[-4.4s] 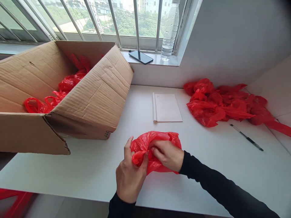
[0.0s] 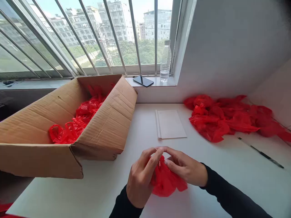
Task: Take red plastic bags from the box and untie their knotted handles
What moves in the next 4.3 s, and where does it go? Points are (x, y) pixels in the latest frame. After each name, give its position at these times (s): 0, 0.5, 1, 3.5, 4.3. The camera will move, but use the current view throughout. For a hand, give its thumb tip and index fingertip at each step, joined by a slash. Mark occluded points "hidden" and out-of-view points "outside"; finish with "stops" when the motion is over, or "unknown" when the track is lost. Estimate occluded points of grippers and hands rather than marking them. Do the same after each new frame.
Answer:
red plastic bag: (165, 180) (167, 172) (158, 169) hidden hidden
red plastic bag: (210, 127) (210, 127) (210, 127) (210, 127) (200, 146)
left hand: (155, 164)/(164, 152) (144, 177)/(150, 158) (164, 182)/(170, 165) unknown
right hand: (164, 160)/(157, 156) (183, 149)/(182, 154) (171, 176)/(165, 170) (190, 152)/(185, 146) (219, 142)/(213, 143)

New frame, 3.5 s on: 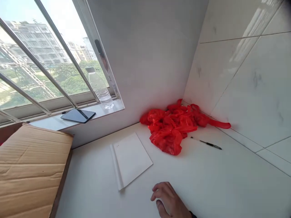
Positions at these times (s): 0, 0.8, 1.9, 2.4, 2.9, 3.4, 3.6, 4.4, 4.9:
red plastic bag: (167, 140) (170, 189) outside outside outside outside outside outside outside
right hand: (164, 201)/(155, 198) (180, 189)/(175, 191) outside outside outside outside outside outside outside

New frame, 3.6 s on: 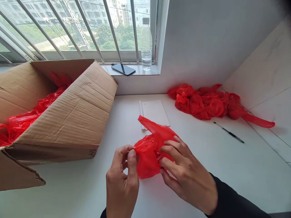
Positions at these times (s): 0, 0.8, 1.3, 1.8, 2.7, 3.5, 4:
red plastic bag: (152, 153) (156, 155) (153, 168) (149, 167) (151, 166) (158, 165) (158, 167)
left hand: (138, 153)/(137, 150) (143, 154)/(142, 160) (135, 160)/(132, 154) (141, 162)/(141, 160) (136, 159)/(134, 180) (148, 162)/(148, 172) (149, 154)/(152, 165)
right hand: (163, 165)/(160, 165) (170, 157)/(162, 152) (174, 168)/(163, 166) (159, 166)/(153, 166) (155, 158)/(152, 160) (161, 181)/(154, 181) (173, 172)/(162, 153)

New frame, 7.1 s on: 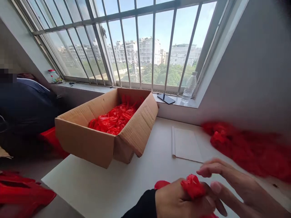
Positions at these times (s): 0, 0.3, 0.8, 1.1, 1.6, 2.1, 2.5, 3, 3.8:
red plastic bag: (191, 194) (201, 202) (206, 196) (209, 201) (206, 192) (198, 196) (199, 190) (198, 189) (201, 200)
left hand: (216, 204)/outside (205, 189)/(200, 201) (226, 194)/(215, 199) (213, 180)/(209, 194) (194, 160)/(201, 162) (216, 198)/(195, 178) (201, 170)/(205, 184) (196, 164)/(205, 173) (179, 173)/(193, 180)
right hand: (207, 185)/(201, 181) (205, 174)/(209, 182) (209, 172)/(213, 182) (217, 173)/(207, 164) (224, 175)/(225, 178) (201, 199)/(194, 161) (210, 181)/(205, 174) (222, 206)/(222, 202) (199, 168)/(187, 172)

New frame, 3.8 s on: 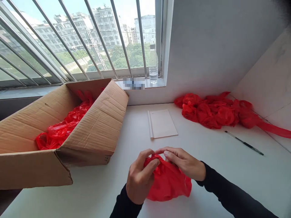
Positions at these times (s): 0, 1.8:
red plastic bag: (167, 180) (165, 173)
left hand: (147, 163)/(160, 165) (131, 179)/(136, 166)
right hand: (164, 152)/(156, 158) (181, 143)/(179, 142)

